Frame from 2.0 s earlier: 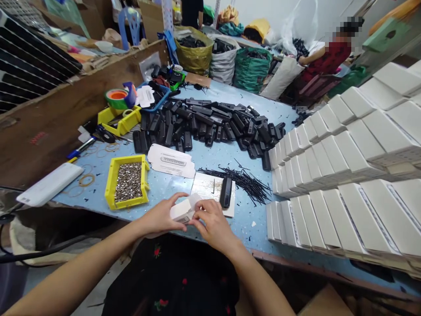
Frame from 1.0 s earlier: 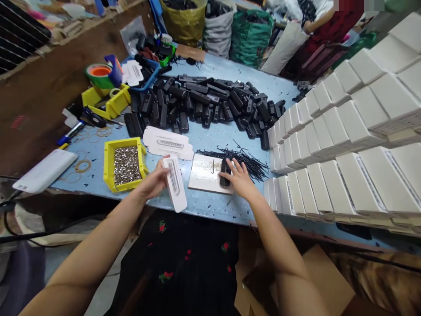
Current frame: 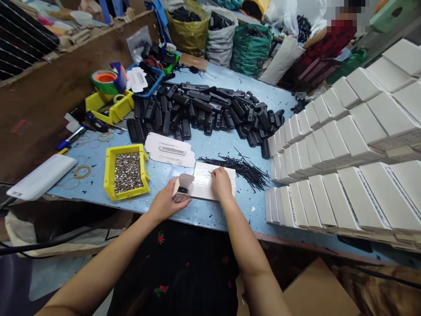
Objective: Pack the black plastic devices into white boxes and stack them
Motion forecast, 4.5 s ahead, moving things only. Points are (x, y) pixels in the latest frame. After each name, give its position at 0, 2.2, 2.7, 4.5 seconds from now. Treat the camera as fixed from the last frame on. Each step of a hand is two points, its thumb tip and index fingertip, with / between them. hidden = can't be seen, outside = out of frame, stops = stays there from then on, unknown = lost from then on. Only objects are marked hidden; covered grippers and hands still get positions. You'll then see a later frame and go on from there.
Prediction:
black plastic device: hidden hidden (193, 133) (209, 191)
left hand: (188, 198)/(180, 178) (133, 173)/(133, 176) (133, 174)/(136, 173) unknown

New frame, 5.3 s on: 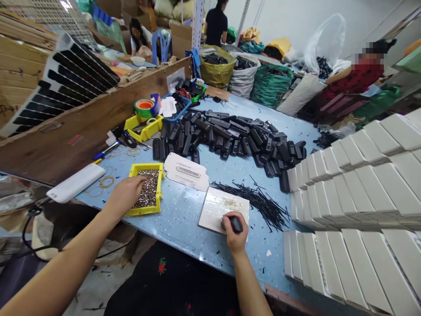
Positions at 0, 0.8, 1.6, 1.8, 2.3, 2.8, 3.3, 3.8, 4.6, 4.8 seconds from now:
white cardboard box: (187, 171) (187, 171) (187, 171) (187, 171) (190, 174) (199, 225) (201, 238) (202, 230) (193, 210) (199, 210)
black plastic device: (234, 224) (236, 219) (242, 218) (242, 218) (246, 221) (250, 221) (250, 221) (250, 221) (230, 218) (234, 218)
small metal pin: hidden (198, 214) (218, 217) (219, 218) hidden hidden hidden hidden hidden hidden
left hand: (147, 183)/(149, 181) (194, 208)/(193, 207) (219, 218)/(207, 214) (220, 219)/(208, 216) (184, 182)/(192, 172) (208, 229)/(211, 227) (205, 248)/(214, 219) (213, 239)/(213, 197) (185, 202)/(190, 203) (192, 209)/(192, 205)
right hand: (224, 218)/(226, 218) (246, 211)/(240, 210) (261, 212)/(252, 210) (261, 210)/(251, 209) (238, 210)/(236, 210) (211, 219)/(213, 204) (223, 222)/(214, 211) (214, 224)/(209, 211) (228, 224)/(237, 208) (217, 227)/(226, 210)

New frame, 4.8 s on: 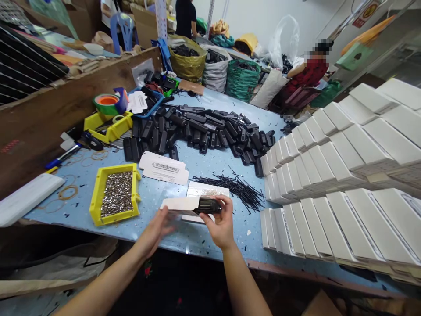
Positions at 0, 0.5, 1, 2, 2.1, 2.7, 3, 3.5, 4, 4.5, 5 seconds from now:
white cardboard box: (180, 206) (176, 212) (182, 212) outside outside hidden hidden hidden hidden hidden hidden
black plastic device: (209, 206) (176, 210) (183, 212) hidden hidden hidden hidden hidden hidden hidden hidden
black plastic device: hidden hidden hidden hidden hidden (174, 150) (203, 161) (215, 204) (212, 204) (210, 205) (222, 203)
left hand: (172, 206)/(173, 202) (183, 220)/(176, 200) (186, 222)/(183, 207) unknown
right hand: (197, 219)/(205, 201) (224, 165)/(224, 167) (191, 205)/(188, 195) outside outside (173, 155)/(180, 149) (201, 171)/(204, 159) (225, 193)/(223, 191) (222, 193)/(222, 192) (220, 194)/(220, 194) (218, 195)/(221, 192)

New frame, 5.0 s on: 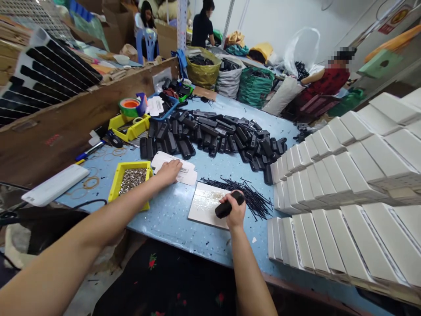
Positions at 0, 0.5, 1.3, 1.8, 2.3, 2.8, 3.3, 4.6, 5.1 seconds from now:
white cardboard box: (176, 169) (189, 215) (187, 225) (189, 224) (176, 201) (186, 216) (188, 207) (274, 239) hidden
black plastic device: (229, 205) (231, 208) (231, 208) (231, 208) (230, 212) (187, 216) (188, 207) hidden hidden
left hand: (175, 180)/(183, 169) (197, 214)/(202, 213) (198, 228)/(194, 189) (199, 228)/(199, 189) (168, 193)/(172, 191) (187, 226)/(185, 201) (189, 220)/(186, 192) (190, 197)/(188, 183) (143, 186)/(143, 182)
right hand: (225, 197)/(228, 195) (201, 209)/(202, 194) (196, 220)/(188, 209) (198, 218)/(192, 205) (226, 212)/(230, 201) (213, 193)/(211, 188) (213, 192)/(214, 187) (249, 253)/(268, 219) (289, 196)/(293, 182)

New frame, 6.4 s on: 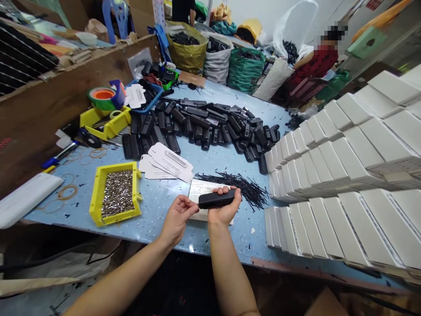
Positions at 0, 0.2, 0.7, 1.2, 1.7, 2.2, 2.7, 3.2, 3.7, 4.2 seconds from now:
white cardboard box: (171, 162) (171, 162) (172, 165) (181, 197) (186, 220) (188, 229) (187, 228) (177, 210) (162, 221) (174, 207)
black plastic device: (217, 199) (218, 200) (226, 201) (223, 208) (224, 206) (224, 206) (224, 206) (217, 216) (161, 223) (173, 208)
thin black stick: hidden hidden hidden hidden hidden hidden hidden hidden (176, 181) (194, 186)
left hand: (198, 206)/(188, 203) (200, 208)/(191, 207) (168, 168)/(179, 155) (184, 201)/(191, 201) (185, 240)/(190, 215) (202, 232)/(193, 190) (197, 234)/(192, 192) (170, 199)/(175, 198) (170, 230)/(161, 210) (178, 219)/(173, 200)
right hand: (237, 189)/(230, 190) (237, 189)/(230, 191) (221, 190)/(224, 187) (217, 199)/(218, 188) (194, 230)/(198, 229) (198, 223)/(189, 210) (198, 227)/(190, 208) (218, 220)/(227, 204) (172, 184)/(171, 181) (189, 195)/(191, 181)

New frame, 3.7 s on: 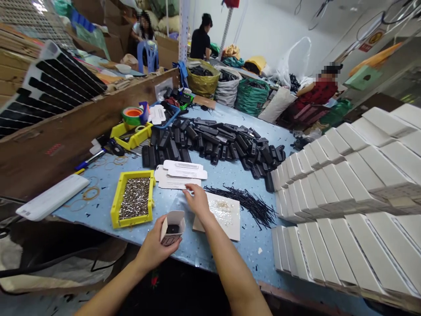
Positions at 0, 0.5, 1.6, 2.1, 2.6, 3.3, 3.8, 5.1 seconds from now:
white cardboard box: (173, 228) (183, 215) (197, 224) outside outside outside hidden hidden
black plastic device: (173, 229) (185, 215) hidden hidden hidden hidden hidden hidden
thin black stick: (187, 190) (206, 196) hidden hidden hidden hidden hidden hidden
left hand: (180, 237)/(172, 217) (188, 228)/(184, 209) (195, 227)/(191, 198) unknown
right hand: (185, 193)/(182, 190) (200, 204)/(202, 191) (186, 230)/(185, 215) (297, 307)/(333, 279) outside outside (241, 212)/(240, 202) (215, 186)/(220, 175)

